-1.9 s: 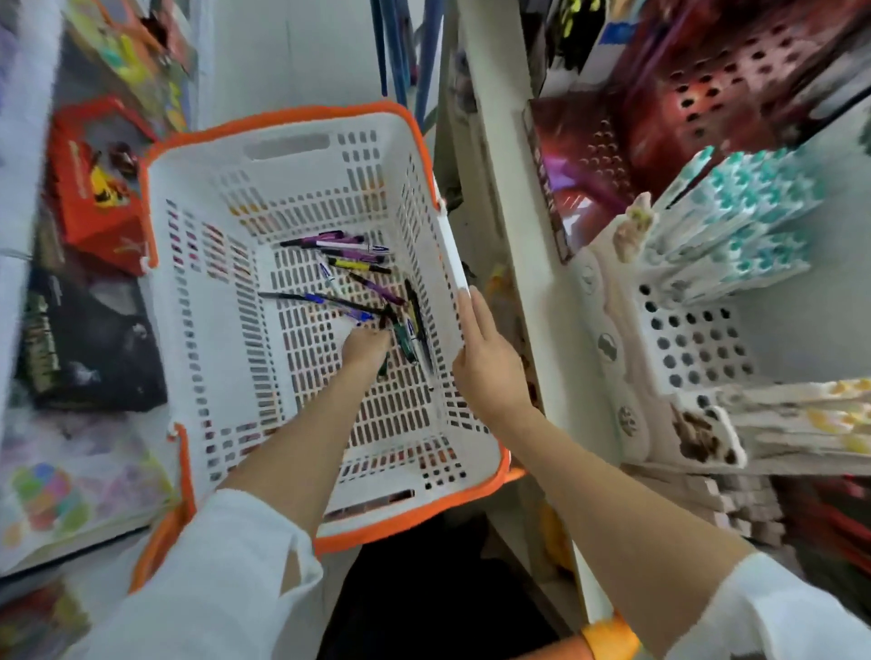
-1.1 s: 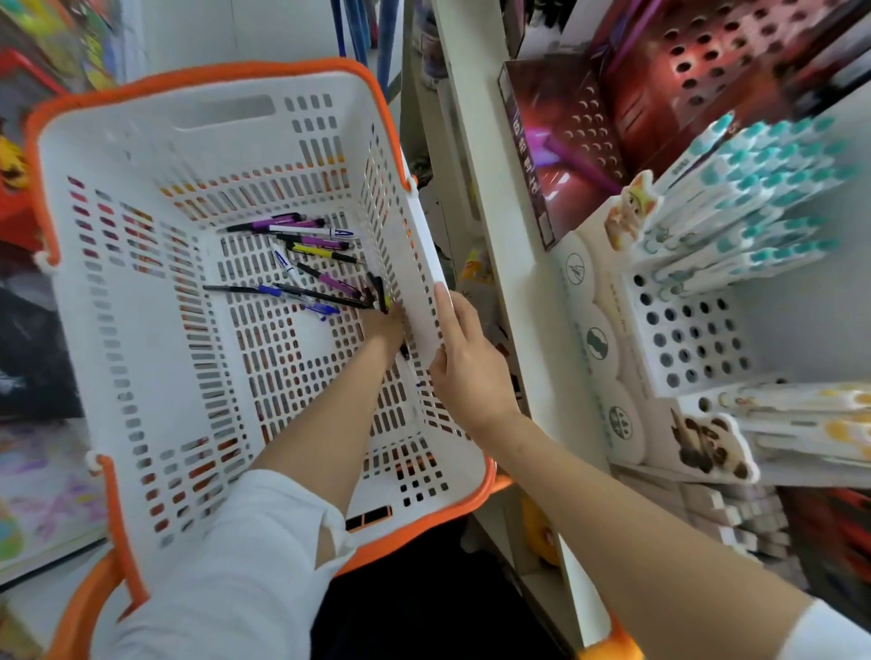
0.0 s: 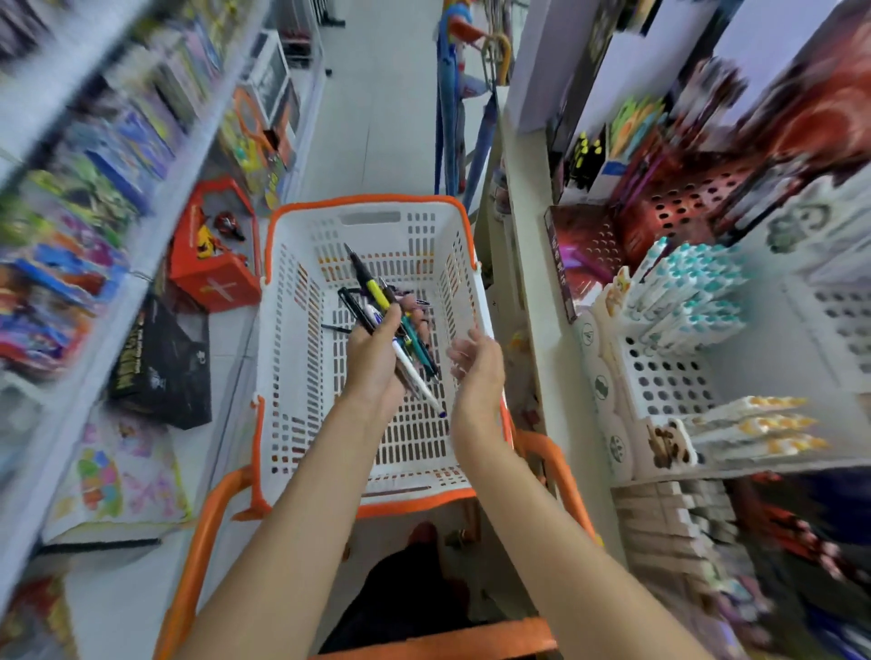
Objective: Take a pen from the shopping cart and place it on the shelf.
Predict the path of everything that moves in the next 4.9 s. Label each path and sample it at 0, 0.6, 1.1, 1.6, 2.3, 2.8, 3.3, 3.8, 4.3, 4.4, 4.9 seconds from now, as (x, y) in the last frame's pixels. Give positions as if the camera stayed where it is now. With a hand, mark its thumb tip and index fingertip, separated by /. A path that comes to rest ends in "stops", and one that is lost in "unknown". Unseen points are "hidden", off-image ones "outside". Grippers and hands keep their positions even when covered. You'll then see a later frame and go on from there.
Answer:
black pen: (357, 310) (381, 306) (395, 310) (421, 297) (443, 287) (681, 322) outside outside hidden hidden hidden
teal and black pen: (418, 347) (423, 337) (438, 351) (449, 365) hidden hidden outside outside outside outside outside
yellow and black pen: (376, 291) (408, 305) (434, 321) (459, 331) (577, 307) (682, 286) outside outside outside outside outside
teal and black pen: hidden hidden hidden (437, 335) (418, 293) (643, 286) outside outside outside outside outside
white pen with blue clip: (408, 365) (395, 335) (403, 342) (416, 355) (410, 300) (621, 300) outside outside outside outside outside
left hand: (401, 309)/(415, 305) (418, 330)/(426, 314) (434, 344)/(448, 330) (454, 360)/(465, 345) (443, 292)/(448, 283) (663, 322)/(687, 313) outside outside outside outside outside
right hand: (478, 339)/(462, 333) (438, 286)/(425, 288) (433, 304)/(426, 283) (431, 245)/(436, 249) (465, 312)/(458, 291) (767, 275)/(802, 223) unknown

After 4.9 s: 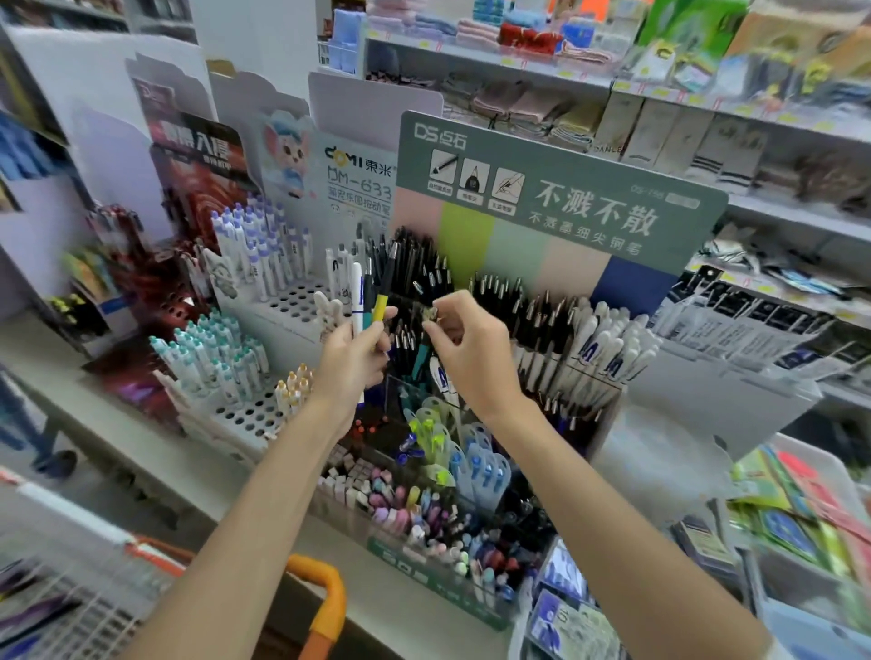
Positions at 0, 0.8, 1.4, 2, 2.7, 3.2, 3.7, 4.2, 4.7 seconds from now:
yellow and black pen: (380, 308) (467, 263) (438, 325) hidden hidden hidden hidden hidden hidden
teal and black pen: (367, 313) (361, 334) (380, 324) (420, 347) hidden hidden hidden hidden hidden
white pen with blue clip: (358, 320) (351, 339) (370, 338) (344, 334) (443, 333) (459, 379) hidden hidden hidden
left hand: (377, 324)/(394, 313) (369, 341)/(387, 330) (386, 337)/(409, 334) (354, 338)/(376, 335) (423, 336)/(450, 336) (378, 350)/(403, 347) (235, 401)/(245, 402) outside outside
right hand: (428, 325)/(436, 314) (485, 239)/(513, 216) (452, 260)/(450, 248) (430, 320)/(433, 294) (452, 302)/(469, 270) (460, 356)/(467, 363) (306, 395)/(295, 388) (96, 540)/(75, 527) (55, 546)/(32, 486)

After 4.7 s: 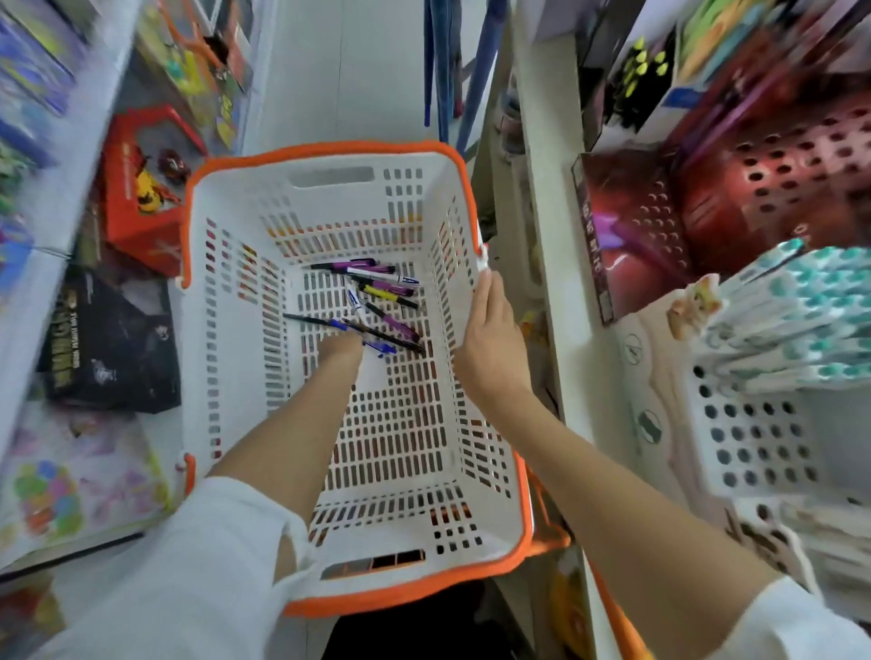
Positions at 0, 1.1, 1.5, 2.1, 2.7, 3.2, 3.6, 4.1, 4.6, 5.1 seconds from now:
yellow and black pen: (385, 294) (398, 307) (389, 320) (303, 281) (307, 316) (354, 330) (409, 313) (434, 312) (414, 320) (605, 356)
black pen: (385, 336) (409, 389) (370, 431) (400, 358) (382, 362) (376, 446) (365, 433) (387, 434) (409, 352) hidden
white pen with blue clip: (357, 305) (391, 290) (366, 289) (298, 289) (315, 359) (340, 384) (396, 327) (401, 338) (355, 322) (562, 335)
purple and black pen: (395, 323) hidden hidden hidden (367, 413) (340, 468) (342, 434) (375, 423) (389, 367) (579, 388)
blue pen: (365, 339) hidden hidden (363, 350) (355, 415) (330, 457) (333, 419) (365, 416) (379, 365) (547, 364)
left hand: (350, 334)/(339, 345) (404, 329)/(384, 313) (395, 347)/(381, 329) (342, 289)/(340, 296) (356, 329)/(374, 311) (394, 397)/(391, 356) (396, 389)/(406, 367) (418, 378)/(431, 371) (379, 308)/(402, 293) (600, 342)/(628, 331)
right hand: (464, 332)/(491, 270) (476, 340)/(491, 274) (470, 337)/(491, 272) (425, 340)/(433, 295) (389, 369)/(386, 360) (357, 318)/(366, 235) (405, 283)/(417, 271) (444, 276)/(439, 238) (433, 344)/(428, 322) (713, 330)/(646, 320)

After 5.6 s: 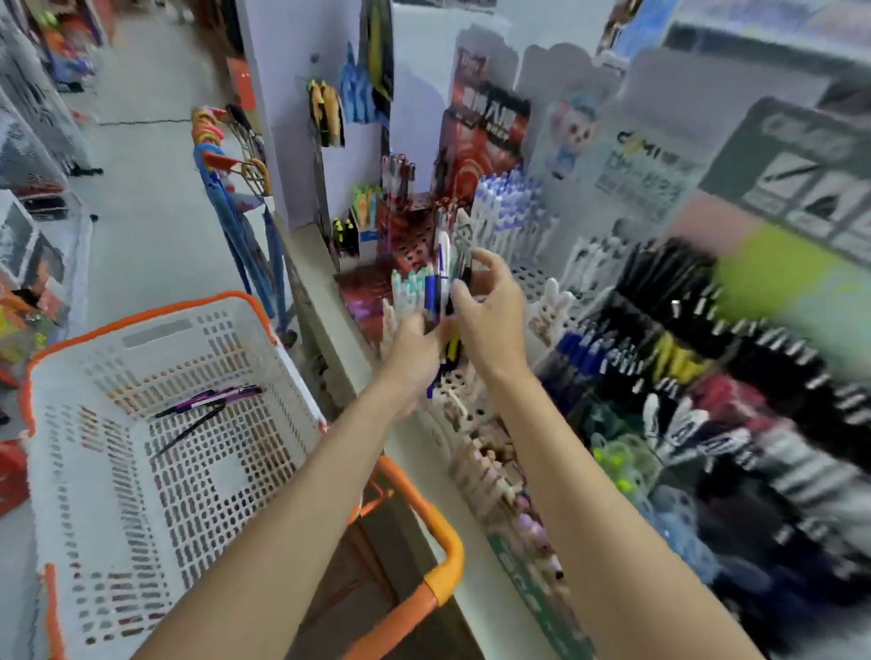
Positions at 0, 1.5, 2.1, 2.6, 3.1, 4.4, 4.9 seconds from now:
black pen: hidden (737, 308) (712, 251) hidden hidden hidden hidden
white pen with blue clip: (444, 279) (700, 290) (637, 239) (659, 244) outside (726, 491) (726, 491)
purple and black pen: hidden (665, 307) (603, 277) (618, 281) hidden (730, 385) (832, 474)
blue pen: (431, 313) (645, 327) (590, 290) (602, 293) (716, 321) (726, 363) (710, 342)
left hand: (455, 312)/(462, 318) (681, 330)/(702, 328) (621, 290)/(641, 292) (638, 287)/(658, 293) (745, 335)/(768, 338) (743, 371)/(773, 380) (718, 356)/(746, 358)
right hand: (457, 282)/(466, 249) (787, 264)/(820, 233) (741, 217)/(748, 201) (741, 237)/(732, 217) outside (793, 329)/(818, 293) outside

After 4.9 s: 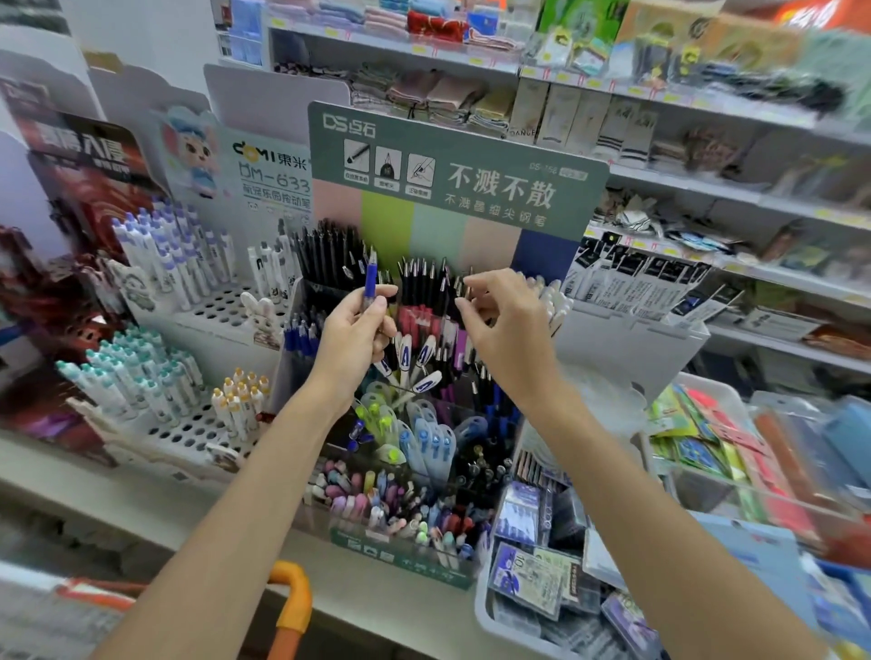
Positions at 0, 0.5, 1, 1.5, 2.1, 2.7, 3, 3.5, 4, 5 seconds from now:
blue pen: (370, 293) (356, 309) (325, 314) (319, 330) (361, 312) (508, 381) hidden hidden hidden hidden
left hand: (379, 300)/(396, 293) (363, 314)/(382, 309) (335, 311)/(354, 304) (315, 306)/(337, 315) (347, 293)/(367, 293) (421, 331)/(443, 332) (399, 334)/(422, 333) (359, 327)/(378, 325) (7, 518)/(25, 513) outside
right hand: (464, 303)/(468, 288) (468, 345)/(453, 332) (421, 348)/(411, 346) (387, 317)/(388, 320) (377, 260)/(376, 240) (520, 349)/(520, 327) (508, 375)/(504, 365) (454, 351)/(441, 334) (112, 472)/(94, 470) (7, 587)/outside

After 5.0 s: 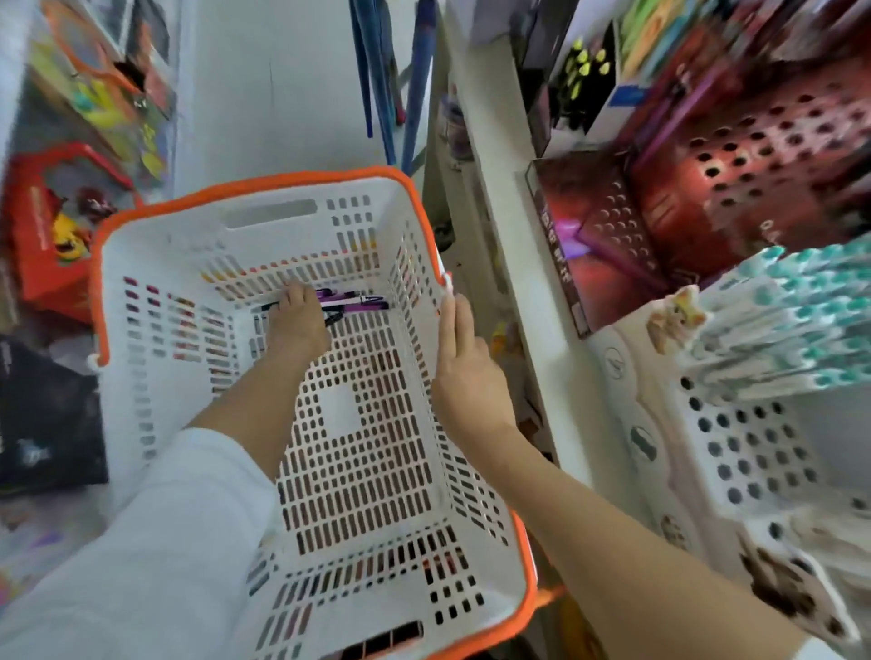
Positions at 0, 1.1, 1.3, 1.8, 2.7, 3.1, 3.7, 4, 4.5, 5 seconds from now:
white pen with blue clip: (354, 301) (308, 345) (300, 375) (308, 400) (299, 432) (363, 422) (125, 345) (250, 336) (306, 267) (567, 328)
bunch of purple and black pens: (327, 303) (327, 408) (326, 500) outside outside hidden hidden hidden outside hidden
left hand: (322, 331)/(303, 287) (337, 379)/(359, 389) (341, 429)/(370, 432) (387, 492)/(419, 502) (366, 569)/(417, 530) (423, 610)/(466, 543) (213, 437)/(287, 378) (312, 342)/(432, 414) (448, 372)/(481, 350) (688, 571)/(678, 485)
right hand: (461, 372)/(461, 297) (432, 357)/(452, 293) (443, 339)/(437, 299) (400, 484)/(412, 475) (502, 407)/(508, 344) (413, 543)/(412, 458) (536, 375)/(535, 349) (348, 533)/(320, 475) (592, 324)/(486, 314) (727, 493)/(690, 314)

